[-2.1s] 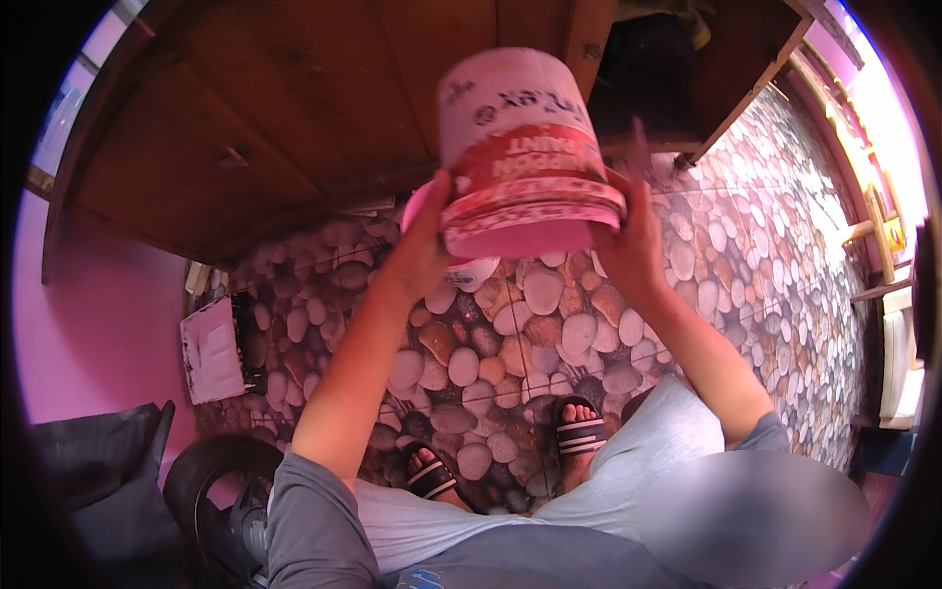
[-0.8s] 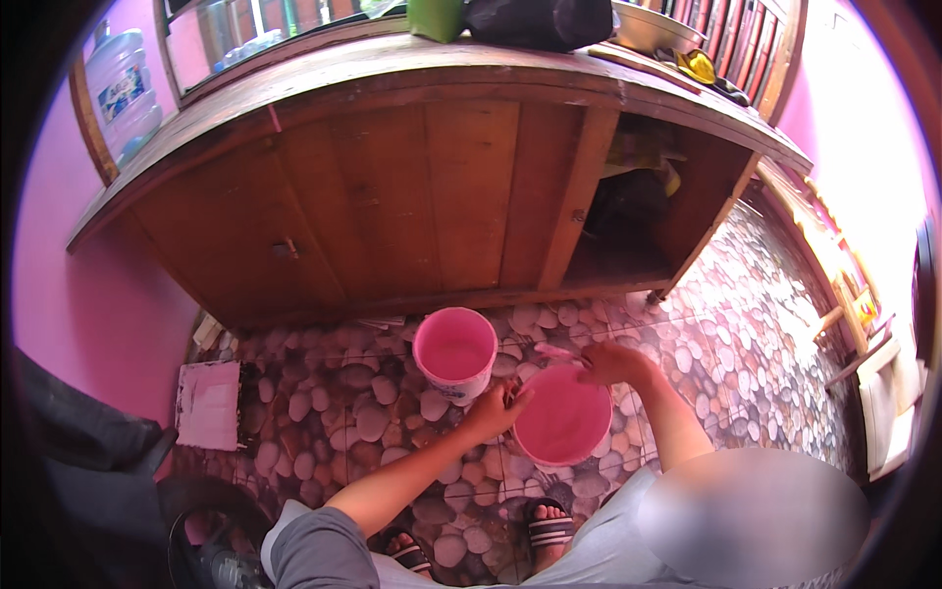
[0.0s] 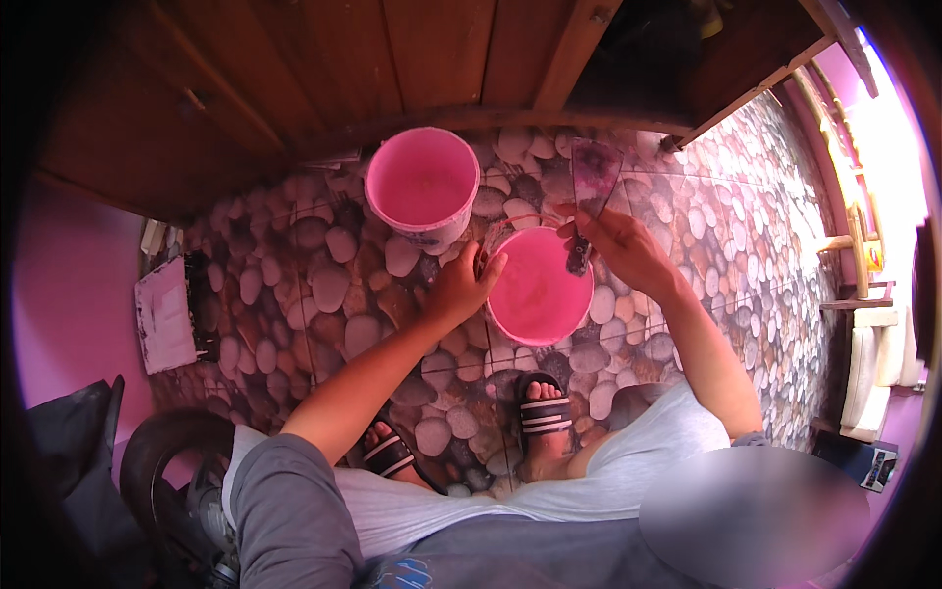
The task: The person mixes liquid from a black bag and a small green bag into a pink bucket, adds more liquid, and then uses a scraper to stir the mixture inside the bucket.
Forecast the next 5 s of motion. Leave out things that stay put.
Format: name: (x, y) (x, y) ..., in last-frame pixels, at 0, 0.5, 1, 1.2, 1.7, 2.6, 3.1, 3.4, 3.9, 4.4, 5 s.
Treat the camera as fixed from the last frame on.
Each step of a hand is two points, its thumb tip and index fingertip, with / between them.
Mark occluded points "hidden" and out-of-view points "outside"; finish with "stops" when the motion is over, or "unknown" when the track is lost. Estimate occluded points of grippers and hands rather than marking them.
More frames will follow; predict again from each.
paint bucket with red base: (539, 286) (547, 291) (555, 293) (554, 293) (556, 295) (568, 293) (571, 294) (564, 296) (572, 321) (574, 321) (571, 313)
metal scraper with dark handle: (590, 199) (563, 277) (533, 293) (537, 278) (526, 283) (539, 286) (532, 282) (544, 275) (532, 299) (536, 317) hidden
left hand: (504, 259)/(482, 261) (511, 266)/(500, 234) (508, 286)/(506, 244) (507, 286)/(510, 250) (514, 291)/(511, 252) (515, 286)/(508, 262) (531, 290)/(519, 275) (525, 305)/(509, 290) (531, 302)/(529, 272) (531, 303)/(531, 269) (529, 303)/(524, 277)
right hand: (583, 217)/(567, 206) (591, 296)/(576, 269) (545, 338)/(542, 322) (541, 323)/(541, 312) (533, 322)/(523, 309) (547, 321)/(546, 315) (534, 323)/(532, 321) (548, 313)/(549, 313) (542, 319)/(539, 315) (542, 335)/(537, 328) (549, 330)/(551, 324)

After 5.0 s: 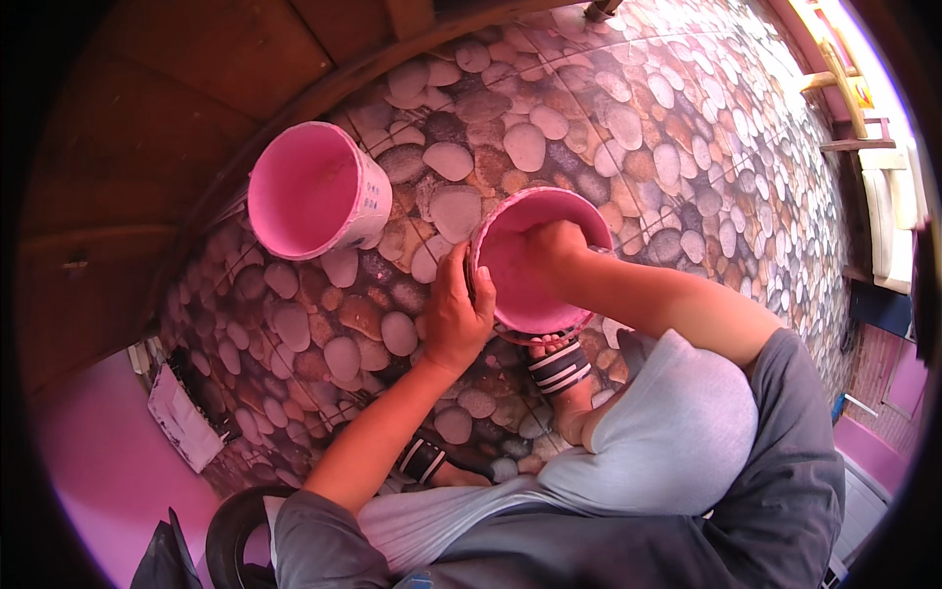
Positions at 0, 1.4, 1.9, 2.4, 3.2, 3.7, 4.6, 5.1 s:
metal scraper with dark handle: hidden hidden hidden (589, 239) (549, 231) (524, 227) (521, 234) (511, 238)
left hand: (486, 271)/(470, 241) (486, 274)/(469, 232) (492, 293)/(464, 256) (521, 215)/(522, 191) (495, 243)/(486, 217) (476, 258)/(469, 226) stops
right hand: (531, 277)/(533, 265) (553, 273)/(555, 271) (530, 254)/(531, 238) (523, 260)/(514, 238) (538, 276)/(544, 271) (516, 260)/(522, 260) (521, 269)/(515, 258) (526, 275)/(521, 268)

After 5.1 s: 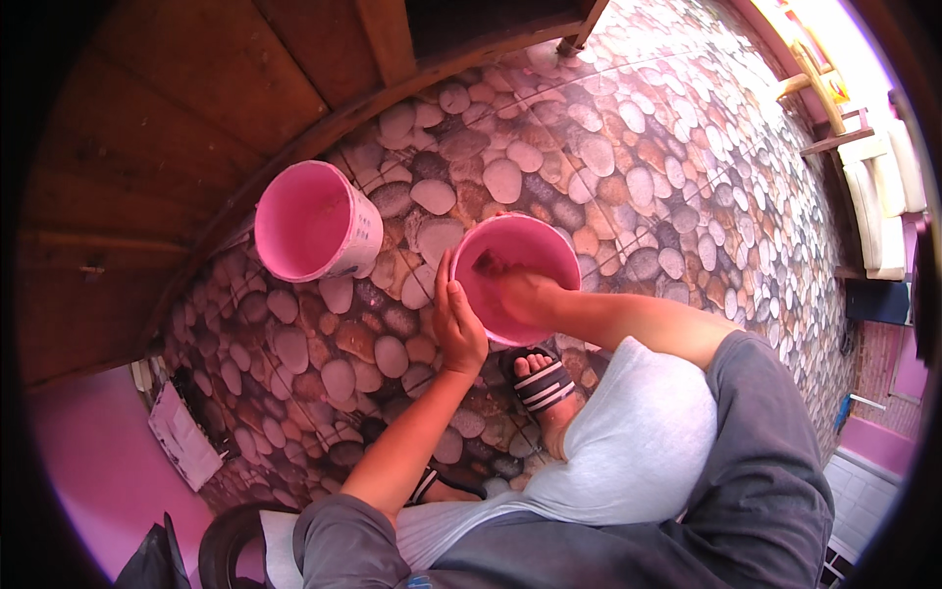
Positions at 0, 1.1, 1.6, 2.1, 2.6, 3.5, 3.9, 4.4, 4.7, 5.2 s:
paint bucket with red base: (514, 280) (535, 291) (534, 289) (532, 291) (533, 291) (535, 291) (532, 289) (542, 291) (544, 289) (517, 299)
metal scraper with dark handle: (490, 267) (510, 276) (511, 275) (515, 282) (521, 271) (508, 284) (512, 291) (535, 297) (535, 304) (529, 311)
left hand: (450, 284)/(444, 254) (473, 286)/(467, 258) (474, 287)/(477, 263) (474, 289)/(476, 266) unknown
right hand: (505, 300)/(500, 295) (505, 299)/(513, 284) (494, 291)/(500, 274) (517, 311)/(519, 300) (527, 315)/(525, 304) (515, 305)/(502, 290) (527, 311)/(515, 305) (527, 296)/(520, 295) (515, 303)/(511, 302) (515, 322)/(509, 322)

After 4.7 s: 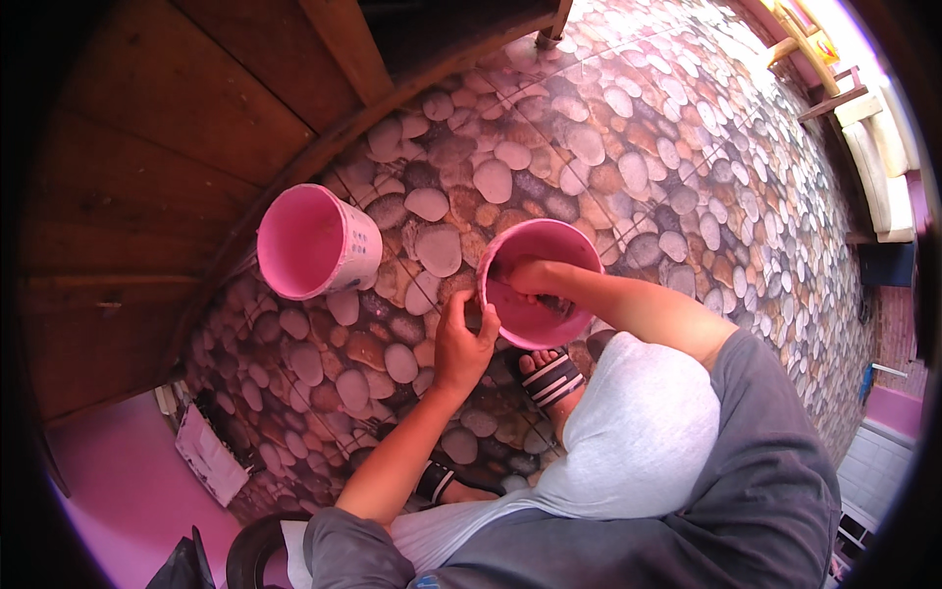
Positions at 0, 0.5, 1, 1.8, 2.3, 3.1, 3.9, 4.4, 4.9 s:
paint bucket with red base: (540, 284) (515, 296) (516, 283) (517, 279) (523, 279) (528, 277) (296, 190) (286, 204) (295, 202)
metal scraper with dark handle: (539, 299) (529, 307) (476, 291) (467, 282) (483, 291) hidden (515, 44) (415, 186) (455, 90)
left hand: (488, 303)/(472, 282) (458, 317)/(445, 283) (471, 315)/(454, 281) (468, 310)/(448, 278) (471, 313)/(451, 279) (485, 304)/(462, 273) (321, 257)/(337, 230) (328, 259)/(352, 236) (330, 264)/(355, 246)
right hand: (518, 299)/(515, 298) (516, 318)/(511, 319) (500, 313)/(500, 308) (489, 311)/(494, 307) (512, 319)/(510, 313) (514, 290)/(515, 281) (542, 63)/(503, 79) (451, 218)/(475, 237) (470, 135)/(445, 115)

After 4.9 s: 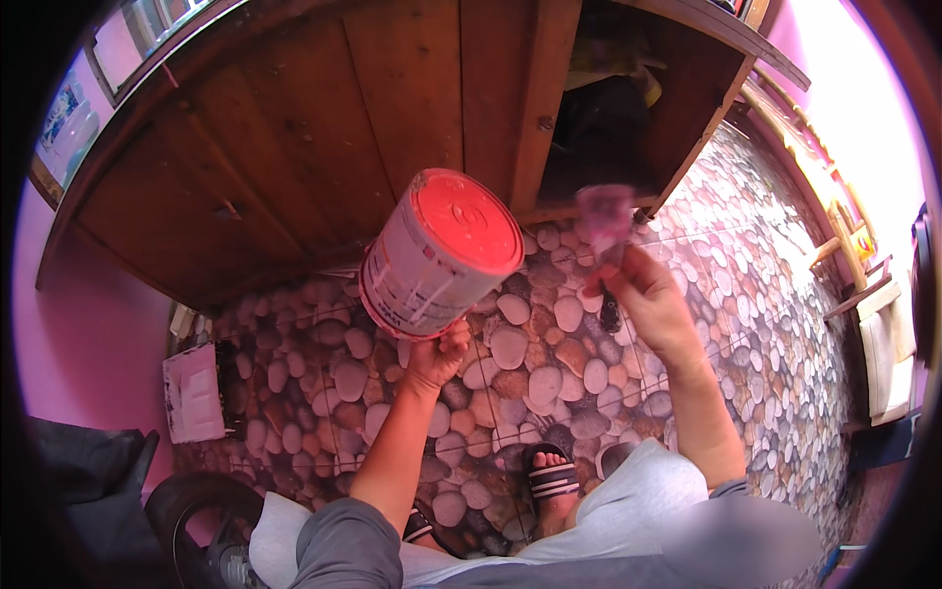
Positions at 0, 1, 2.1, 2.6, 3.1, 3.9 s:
paint bucket with red base: (440, 255) (454, 268) (411, 253) (423, 257) (418, 258) (417, 251)
metal scraper with dark handle: (608, 246) (635, 152) (511, 140) (458, 30) (453, 89) (408, 19)
left hand: (440, 313)/(468, 310) (470, 325)/(510, 322) (349, 274)/(373, 263) (358, 283)/(379, 273) (354, 282)/(374, 272) (348, 276)/(371, 267)
right hand: (607, 273)/(595, 256) (616, 164)/(601, 162) (501, 149)/(485, 169) (413, 29)/(402, 91) (411, 102)/(408, 128) (352, 30)/(375, 88)

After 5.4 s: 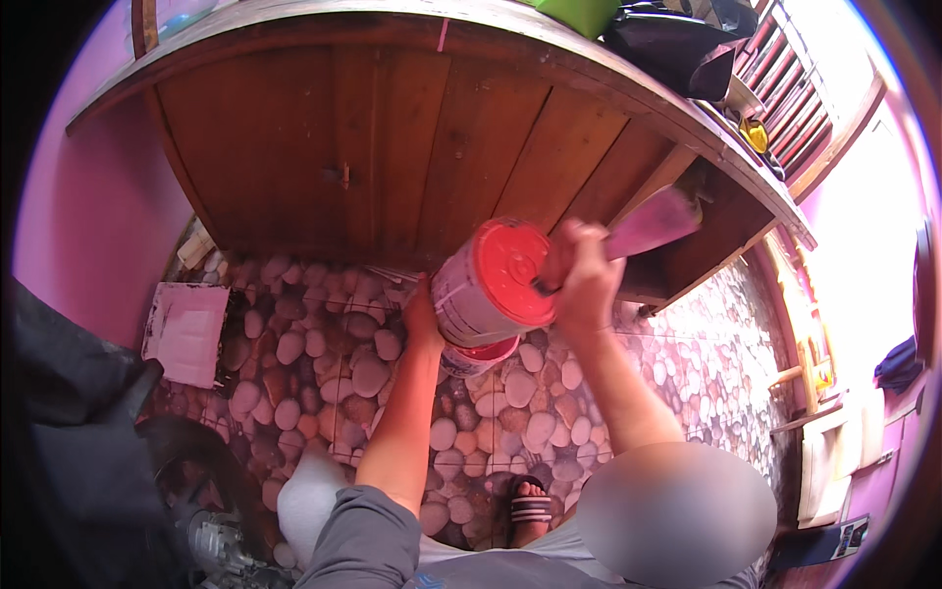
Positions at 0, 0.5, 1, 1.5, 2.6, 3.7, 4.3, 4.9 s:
paint bucket with red base: (493, 284) (525, 284) (515, 273) (587, 295) (541, 301) (560, 404) (569, 396) (568, 396)
metal scraper with dark handle: (626, 239) (735, 252) (713, 223) (667, 302) (706, 288) (625, 365) (678, 355) (631, 346)
left hand: (425, 269)/(446, 269) (445, 265)/(469, 267) (432, 251)/(455, 260) (612, 352)/(579, 341) (477, 265)/(475, 274) (523, 391)/(519, 390) (548, 379)/(542, 368) (551, 381)/(544, 367)
right hand: (583, 217)/(585, 247) (708, 203)/(683, 237) (670, 202)/(672, 243) (665, 296)/(646, 313) (693, 267)/(684, 294) (607, 366)/(600, 382) (654, 341)/(648, 361) (604, 333)/(604, 345)

